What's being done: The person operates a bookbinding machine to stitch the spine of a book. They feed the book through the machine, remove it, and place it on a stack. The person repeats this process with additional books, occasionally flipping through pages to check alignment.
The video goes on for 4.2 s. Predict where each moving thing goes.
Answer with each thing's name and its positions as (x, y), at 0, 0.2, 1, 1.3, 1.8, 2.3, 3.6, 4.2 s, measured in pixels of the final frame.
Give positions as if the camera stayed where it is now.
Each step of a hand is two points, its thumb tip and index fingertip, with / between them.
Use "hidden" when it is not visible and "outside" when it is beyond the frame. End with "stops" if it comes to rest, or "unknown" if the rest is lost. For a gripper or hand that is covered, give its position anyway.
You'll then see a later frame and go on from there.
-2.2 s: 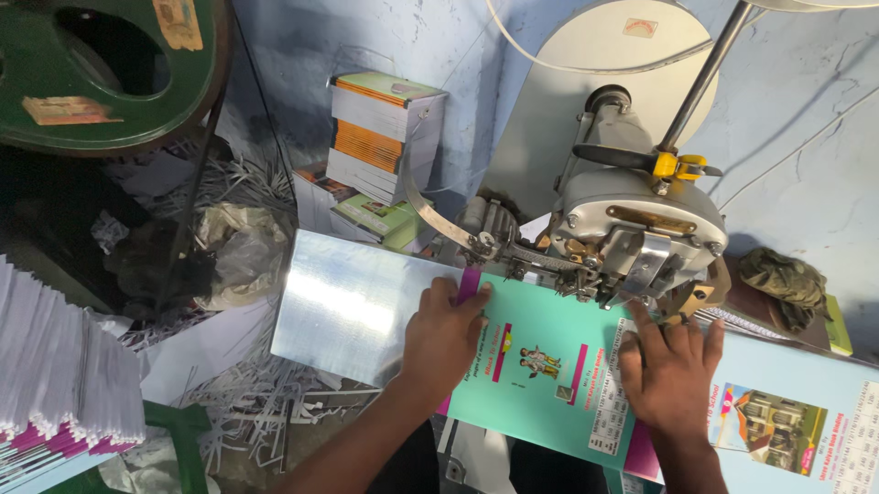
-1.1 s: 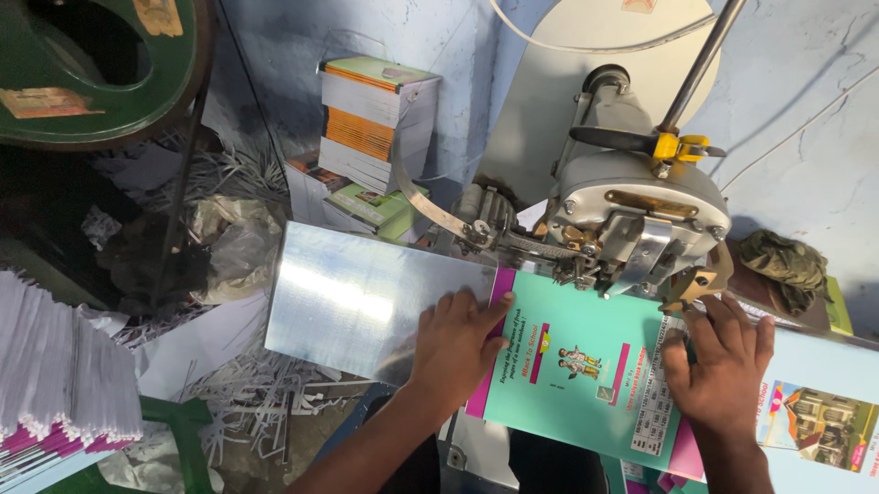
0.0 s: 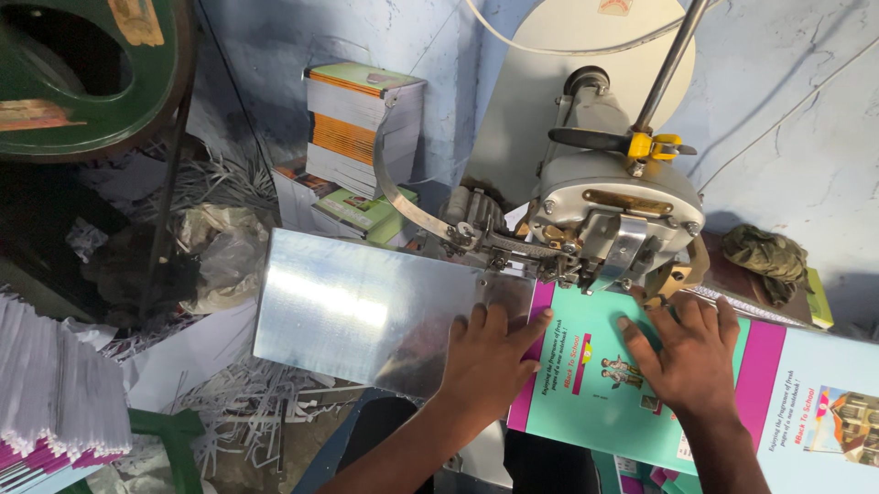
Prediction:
long teal and light blue notebook with magenta bands: (758, 387) (762, 387) (797, 417) (806, 422) (843, 445) outside outside outside
left hand: (535, 371)/(548, 314) (538, 370)/(549, 314) (575, 369)/(594, 318) (587, 368)/(608, 318) (624, 393)/(641, 328) (697, 442)/(706, 373) (700, 449)/(723, 376) (692, 444)/(701, 382)
right hand: (624, 330)/(640, 292) (627, 328)/(642, 293) (803, 408)/(770, 320) (817, 391)/(796, 344) outside outside outside outside

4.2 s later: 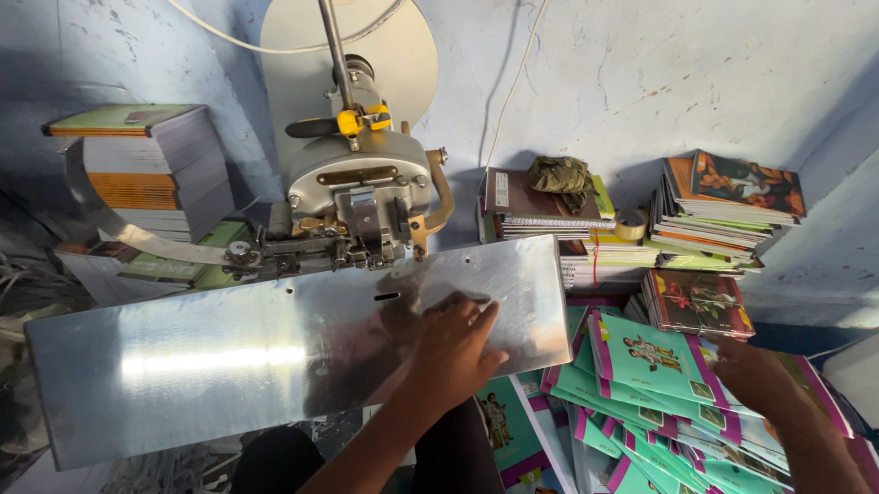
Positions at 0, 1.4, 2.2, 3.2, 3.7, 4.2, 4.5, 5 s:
left hand: (503, 360)/(494, 306) (214, 389)/(197, 362) (50, 480)/(22, 447) outside outside outside outside outside
right hand: (710, 361)/(708, 335) (263, 349)/(243, 313) (176, 354)/(147, 305) (173, 362)/(154, 309) (178, 361)/(162, 309) (177, 361)/(160, 308) (177, 361)/(162, 309) (170, 352)/(158, 303)

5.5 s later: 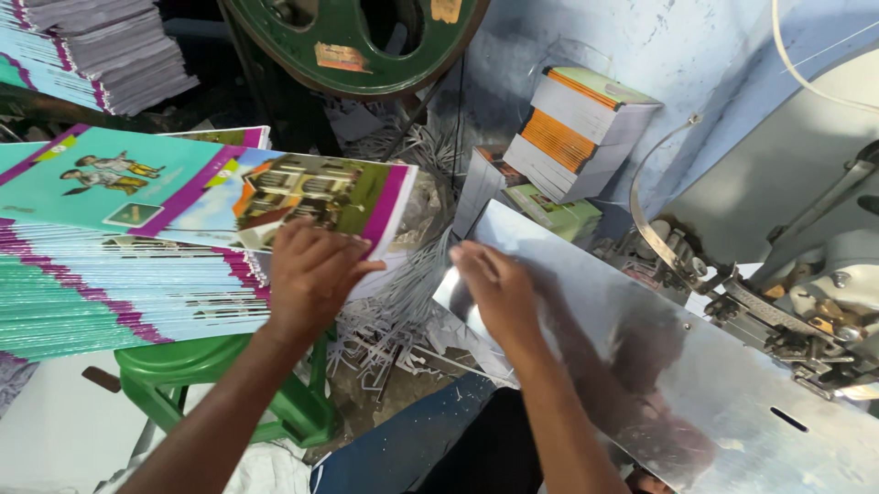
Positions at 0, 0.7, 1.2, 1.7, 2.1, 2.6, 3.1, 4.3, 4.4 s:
long teal and light blue notebook with magenta bands: (192, 189) (253, 213) (277, 217) (283, 217) (288, 225) (331, 240) (394, 262) (443, 249) (446, 247)
left hand: (381, 266)/(364, 251) (420, 252)/(406, 236) (387, 198)/(370, 172) (381, 191)/(367, 171) (383, 190)/(365, 170) (421, 208)/(404, 184) (367, 173)/(339, 181) (192, 172)/(204, 151) (213, 200)/(205, 166)
right hand: (460, 255)/(460, 248) (450, 267)/(447, 242) (469, 280)/(471, 249) (469, 285)/(472, 255) (469, 301)/(464, 286) (507, 314)/(495, 307) (580, 344)/(572, 335) (642, 364)/(635, 356) (651, 367)/(644, 358)

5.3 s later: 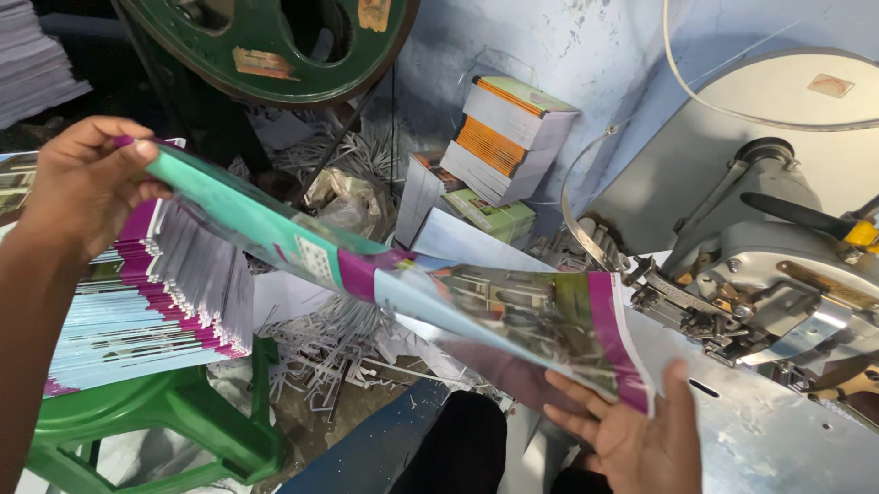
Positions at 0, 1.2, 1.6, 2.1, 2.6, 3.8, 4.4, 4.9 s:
long teal and light blue notebook with magenta bands: (365, 272) (322, 238) (326, 231) (343, 213) (333, 204) (437, 278) (477, 300) (501, 311)
left hand: (150, 144)/(147, 137) (121, 97)/(116, 104) (135, 109)/(134, 106) (161, 91)/(155, 86) (157, 87)/(152, 82) (339, 170)/(342, 159) (383, 190)/(384, 181) (404, 201)/(404, 192)
right hand: (675, 368)/(592, 340) (568, 384)/(545, 353) (562, 344)/(543, 319) (562, 321)/(549, 295) (541, 294)/(527, 262) (630, 333)/(627, 364) (671, 374)/(678, 395) (712, 390)/(721, 401)

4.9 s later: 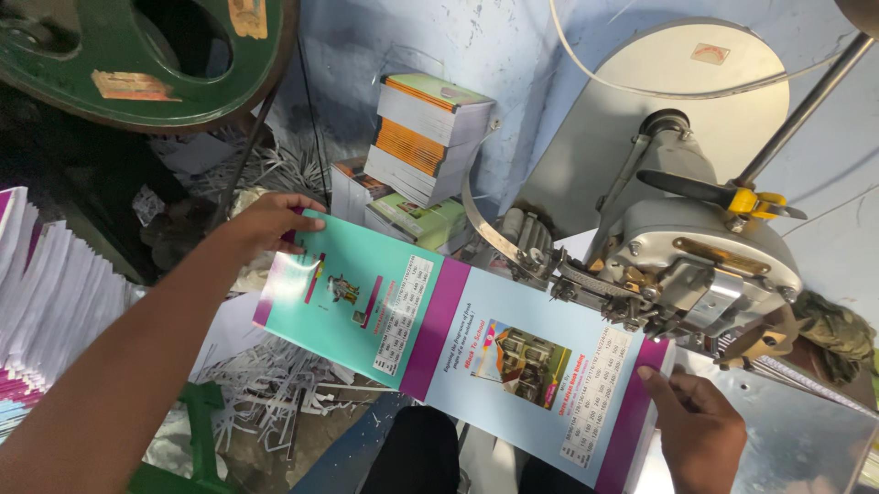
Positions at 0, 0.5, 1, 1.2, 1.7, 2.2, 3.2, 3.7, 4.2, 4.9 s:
long teal and light blue notebook with magenta bands: (435, 328) (446, 334) (450, 340) (452, 340) (455, 339) (473, 347) (512, 363) (527, 370) (554, 382) (567, 384)
left hand: (320, 225)/(320, 214) (330, 229)/(331, 217) (336, 233)/(334, 220) (336, 233)/(335, 220) (340, 233)/(339, 222) (354, 243)/(352, 228) (389, 256)/(384, 229) (401, 260)/(397, 237) (425, 272)/(420, 245) (437, 275)/(431, 248)
right hand: (648, 375)/(659, 383) (656, 386)/(677, 342) (665, 392)/(687, 343) (669, 394)/(690, 345) (673, 382)/(694, 345) (664, 382)/(675, 342) (714, 397)/(728, 370) (667, 383)/(682, 342) (691, 394)/(701, 352) (707, 396)/(721, 362)

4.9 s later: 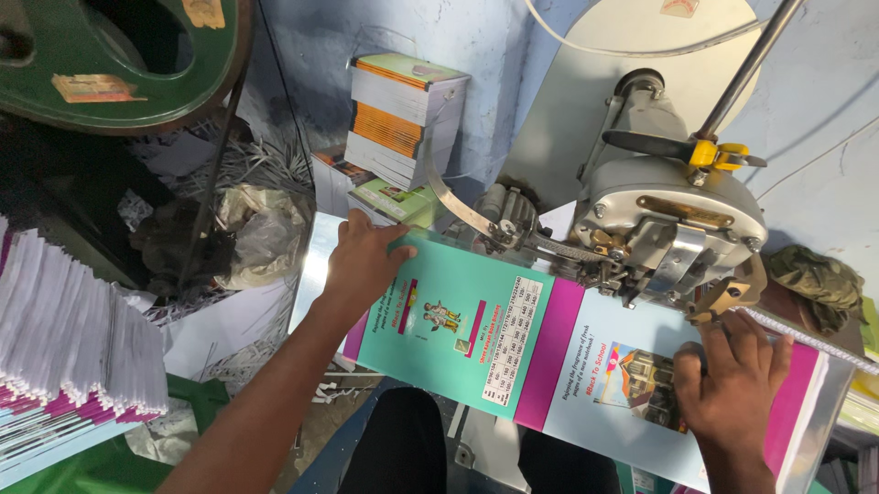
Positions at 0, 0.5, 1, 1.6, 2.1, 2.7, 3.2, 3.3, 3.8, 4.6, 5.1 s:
long teal and light blue notebook with magenta bands: (549, 353) (563, 357) (599, 372) (637, 386) (638, 386) (680, 404) (703, 413) (706, 414) (713, 419) (798, 418) (820, 424)
left hand: (414, 256)/(406, 230) (424, 259)/(417, 232) (443, 298)/(431, 259) (470, 318)/(465, 278) (470, 319)/(467, 279) (510, 336)/(510, 291) (531, 344)/(531, 299) (533, 347)/(535, 300) (538, 350)/(540, 302) (563, 371)/(574, 326) (568, 373)/(583, 330)
right hand: (687, 354)/(700, 319) (634, 337)/(668, 301) (622, 339)/(666, 303) (661, 354)/(706, 331) (660, 350)/(705, 326) (646, 352)/(663, 305) (669, 357)/(690, 322) (675, 360)/(695, 321) (676, 355)/(708, 326) (663, 354)/(685, 314) (680, 360)/(705, 334)

